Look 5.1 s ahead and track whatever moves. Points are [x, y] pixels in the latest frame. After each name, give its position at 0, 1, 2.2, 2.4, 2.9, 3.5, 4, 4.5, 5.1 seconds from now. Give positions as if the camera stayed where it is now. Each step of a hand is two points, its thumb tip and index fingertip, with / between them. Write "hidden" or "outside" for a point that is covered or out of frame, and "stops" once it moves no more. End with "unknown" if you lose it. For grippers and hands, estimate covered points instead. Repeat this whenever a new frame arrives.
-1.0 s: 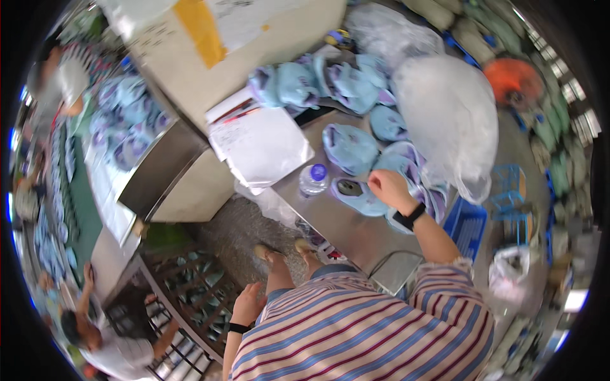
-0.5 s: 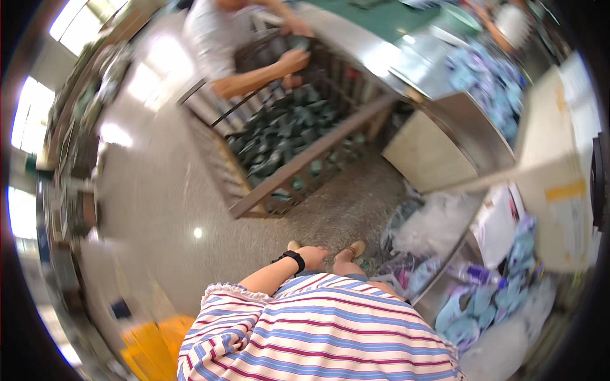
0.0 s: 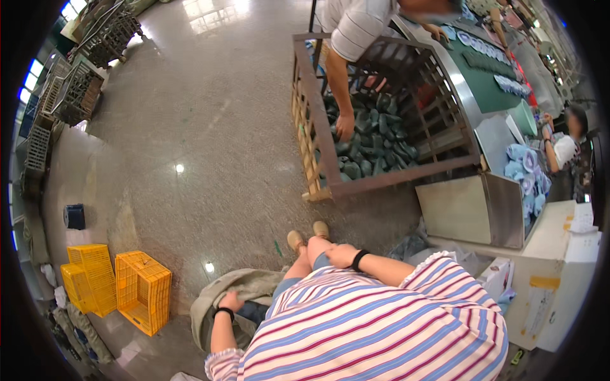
left hand: [244, 299]/[239, 291] [169, 193]/[172, 195] [116, 88]/[117, 92] [109, 68]/[110, 70] [107, 43]/[108, 44] [96, 28]/[96, 29] [105, 36]/[104, 38] [101, 25]/[100, 24] outside
right hand: [331, 262]/[331, 257] [199, 101]/[202, 102] [137, 36]/[139, 37] [138, 32]/[140, 33] [132, 23]/[134, 24] [124, 20]/[125, 22] [128, 17]/[129, 19] [127, 17]/[128, 18] [138, 10]/[138, 12]

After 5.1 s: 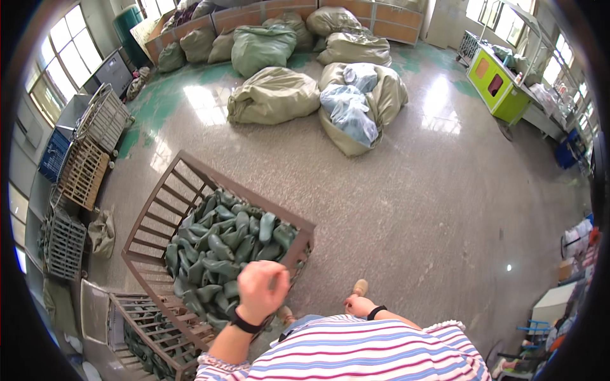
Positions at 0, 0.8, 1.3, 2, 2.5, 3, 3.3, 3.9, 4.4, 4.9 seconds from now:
large khaki woven sack: [274, 97] [274, 97] [274, 97] [274, 97] [274, 97] [268, 93] [268, 87] [272, 87] [283, 107] [320, 134]
left hand: [287, 272]/[283, 272] [364, 103]/[359, 103] [318, 13]/[316, 21] [266, 1]/[267, 4] [259, 80]/[253, 84] [288, 76]/[288, 78] [284, 78]/[286, 79] [297, 75]/[296, 80] [331, 81]/[329, 85] [382, 96]/[379, 100]
right hand: [350, 308]/[347, 305] [402, 213]/[400, 213] [382, 148]/[381, 150] [331, 94]/[332, 97] [294, 77]/[293, 79] [303, 72]/[306, 79] [284, 73]/[288, 78] [299, 88]/[300, 89] [328, 98]/[326, 100] [368, 99]/[361, 102]

